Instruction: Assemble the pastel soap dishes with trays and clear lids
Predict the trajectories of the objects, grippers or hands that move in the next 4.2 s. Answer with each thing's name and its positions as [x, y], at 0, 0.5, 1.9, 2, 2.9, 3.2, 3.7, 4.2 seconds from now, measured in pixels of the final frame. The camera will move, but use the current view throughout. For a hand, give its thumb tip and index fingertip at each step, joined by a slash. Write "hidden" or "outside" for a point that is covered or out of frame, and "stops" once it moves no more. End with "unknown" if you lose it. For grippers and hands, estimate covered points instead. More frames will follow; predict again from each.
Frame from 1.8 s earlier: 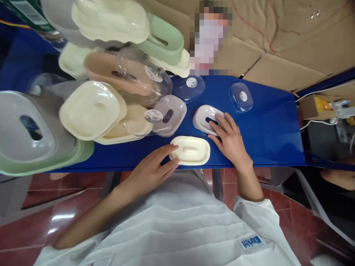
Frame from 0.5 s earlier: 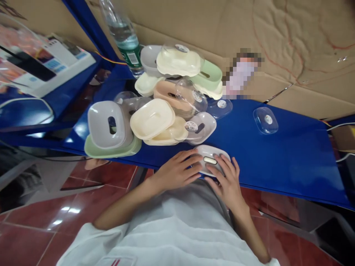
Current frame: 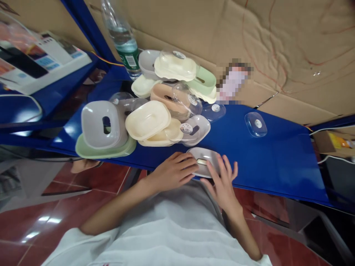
lilac slotted soap tray: [204, 163] [203, 165] [201, 165] [200, 165] [205, 165] [205, 165] [204, 165] [232, 148]
clear lid with sticker: [256, 123] [256, 123] [256, 123] [256, 123] [204, 160] [205, 161] [204, 162] [234, 146]
left hand: [193, 174]/[198, 169] [195, 175]/[200, 170] [192, 178]/[197, 172] [192, 178]/[197, 172] [191, 176]/[202, 163] [189, 176]/[202, 165] [189, 176]/[199, 169] [182, 168]/[195, 165]
right hand: [207, 180]/[207, 166] outside outside outside [212, 177]/[212, 162] [210, 179]/[210, 166] [207, 180]/[209, 165] [235, 161]/[245, 146]

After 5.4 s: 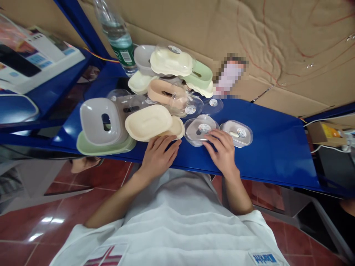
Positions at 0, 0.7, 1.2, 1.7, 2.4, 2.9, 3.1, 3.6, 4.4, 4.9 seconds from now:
lilac slotted soap tray: [200, 132] [202, 131] [204, 138] [209, 146] [190, 152] stops
cream soap dish base: [173, 129] [175, 143] [176, 139] [184, 146] [172, 154] hidden hidden hidden hidden hidden
clear lid with sticker: [187, 105] [187, 105] [187, 105] [187, 105] [187, 105] [187, 105] [187, 105] [187, 105] [203, 161] [193, 151]
clear lid with sticker: [203, 126] [218, 124] stops
cream soap dish base: [149, 122] [154, 134] [155, 129] [165, 130] [164, 130] [164, 130] [164, 130] [164, 127] [161, 129] [161, 129]
left hand: [175, 148]/[182, 140] [162, 153]/[167, 150] [166, 151]/[170, 144] [181, 159]/[183, 155] [174, 170]/[175, 166] [175, 169]/[177, 163] [176, 169]/[177, 163] [163, 147]/[166, 141] [180, 172]/[180, 170] [187, 165]/[186, 148]
right hand: [205, 142]/[204, 137] [204, 151]/[200, 143] [202, 156]/[198, 148] [200, 156]/[198, 145] [192, 169]/[179, 162] [194, 171]/[185, 162] [200, 168]/[195, 158] [213, 163]/[209, 155] [226, 153]/[214, 150] [202, 168]/[199, 154]

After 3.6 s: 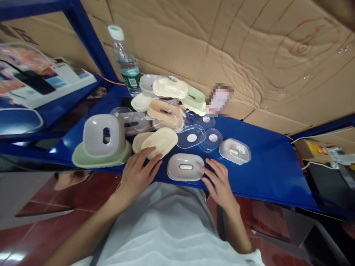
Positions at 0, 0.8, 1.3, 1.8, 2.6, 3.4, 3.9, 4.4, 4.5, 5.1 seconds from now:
lilac slotted soap tray: [235, 151] [235, 151] [235, 151] [235, 151] [235, 151] [235, 151] [235, 151] [235, 151] [235, 151] [242, 152]
lilac slotted soap tray: [186, 167] [186, 168] [185, 167] [186, 168] [184, 163] [186, 165] [256, 133] [248, 137] stops
clear lid with sticker: [191, 137] [192, 174] [185, 165] [186, 166] [184, 161] [186, 163] [259, 132] [249, 135] stops
cream soap dish base: [160, 143] [157, 144] [157, 144] [157, 144] [157, 144] [157, 144] [156, 143] [181, 164] [183, 165] [184, 164]
left hand: [157, 162]/[161, 155] [172, 188]/[171, 184] [179, 181]/[178, 163] [175, 182]/[178, 168] [175, 175]/[176, 161] [173, 177]/[176, 163] [157, 164]/[160, 152] [170, 178]/[176, 176] [172, 179]/[179, 177] [171, 178]/[180, 175]
right hand: [205, 179]/[201, 169] [215, 168]/[205, 164] [194, 183]/[192, 168] [196, 182]/[190, 170] [191, 178]/[189, 161] [195, 177]/[197, 158] [258, 145]/[277, 134] [255, 145]/[265, 137] [256, 145]/[265, 136] [224, 156]/[220, 142]

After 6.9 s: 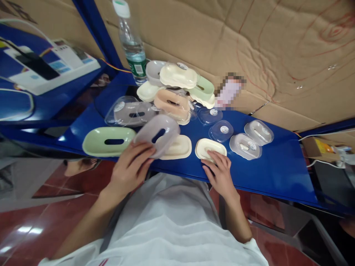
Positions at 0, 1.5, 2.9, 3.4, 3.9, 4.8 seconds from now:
lilac slotted soap tray: [158, 136] [182, 150] [181, 152] [287, 157] [275, 160] [275, 160]
clear lid with sticker: [221, 131] [222, 129] [181, 149] [290, 156] [277, 159] [277, 159]
cream soap dish base: [211, 150] [219, 150] [219, 150] [219, 150] [219, 150] [183, 153]
peach slotted soap tray: [172, 102] [172, 102] [172, 102] [172, 102] [172, 102] [158, 93]
left hand: [149, 158]/[155, 149] [170, 161]/[172, 155] [173, 165]/[174, 145] [171, 161]/[174, 147] [171, 159]/[175, 152] [174, 164]/[172, 162]
right hand: [206, 167]/[202, 161] [230, 137]/[218, 126] [181, 167]/[180, 143] [276, 161]/[300, 155] [252, 163]/[263, 154] [166, 103]/[165, 99]

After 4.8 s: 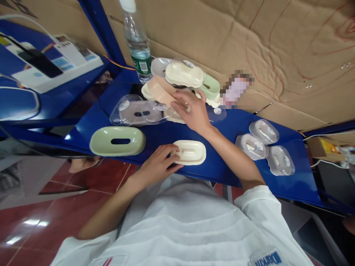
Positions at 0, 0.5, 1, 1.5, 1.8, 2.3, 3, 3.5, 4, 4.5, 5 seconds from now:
cream soap dish base: [189, 152] [182, 158] hidden hidden hidden hidden hidden hidden hidden hidden hidden
peach slotted soap tray: [164, 91] [200, 148] [192, 155] [190, 158] [191, 160] [190, 155] [231, 128] [236, 124] stops
clear lid with sticker: hidden [189, 122] [189, 122] [189, 124] [203, 135] [191, 152] [232, 126] [237, 121] stops
green slotted soap tray: [118, 141] [118, 141] [118, 141] [118, 141] [118, 141] [118, 141] [118, 141] [121, 142] [187, 149] [199, 146] [204, 145]
clear lid with sticker: hidden [155, 112] [155, 112] [155, 112] [155, 112] [155, 112] [155, 112] [155, 112] [155, 112] [184, 129] [167, 140]
left hand: [180, 163]/[178, 161] [182, 168]/[182, 154] [182, 168]/[185, 155] [180, 168]/[185, 159] [179, 169]/[186, 160] [181, 167]/[184, 147] [170, 159]/[178, 150] [138, 158]/[138, 147] [169, 155]/[183, 148] [174, 143]/[181, 129] [161, 148]/[167, 135]
right hand: [172, 101]/[171, 97] [201, 163]/[194, 158] [191, 170]/[180, 165] [206, 138]/[195, 126] [204, 148]/[205, 139] [195, 170]/[190, 160] [225, 151]/[217, 136] [218, 158]/[209, 148] [203, 164]/[195, 154] [209, 161]/[212, 145] [210, 159]/[208, 149]

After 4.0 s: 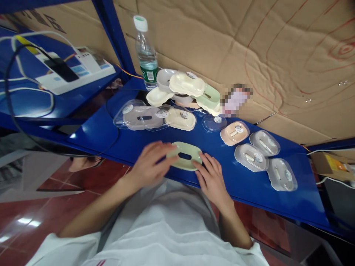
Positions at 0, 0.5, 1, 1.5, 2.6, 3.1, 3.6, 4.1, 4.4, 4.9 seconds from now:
green slotted soap tray: [185, 156] [197, 154] [202, 153] [200, 154] [207, 153] [199, 155] [199, 155] [199, 155] [199, 153] [228, 171]
clear lid with sticker: [156, 117] [183, 136] [166, 146] [166, 145] [165, 142] [189, 142] [199, 153] [199, 152] [200, 151] [229, 171]
cream soap dish base: [180, 119] [180, 119] [180, 119] [183, 120] [196, 161] hidden hidden hidden hidden hidden
clear lid with sticker: [182, 117] [182, 117] [182, 117] [184, 117] [189, 120] stops
left hand: [166, 160]/[180, 154] [172, 149]/[180, 135] [159, 153]/[165, 141] [174, 124]/[175, 119] [181, 161]/[190, 154] [182, 159]/[191, 146] [190, 167]/[205, 157] [190, 166]/[204, 160] [192, 164]/[204, 157] [177, 140]/[187, 126]
right hand: [199, 173]/[192, 162] [206, 170]/[209, 154] [207, 168]/[206, 157] [205, 169]/[205, 160] [209, 170]/[205, 160] [204, 172]/[215, 154] [205, 171]/[211, 155] [207, 170]/[210, 157] [207, 169]/[210, 153] [233, 185]/[243, 174]

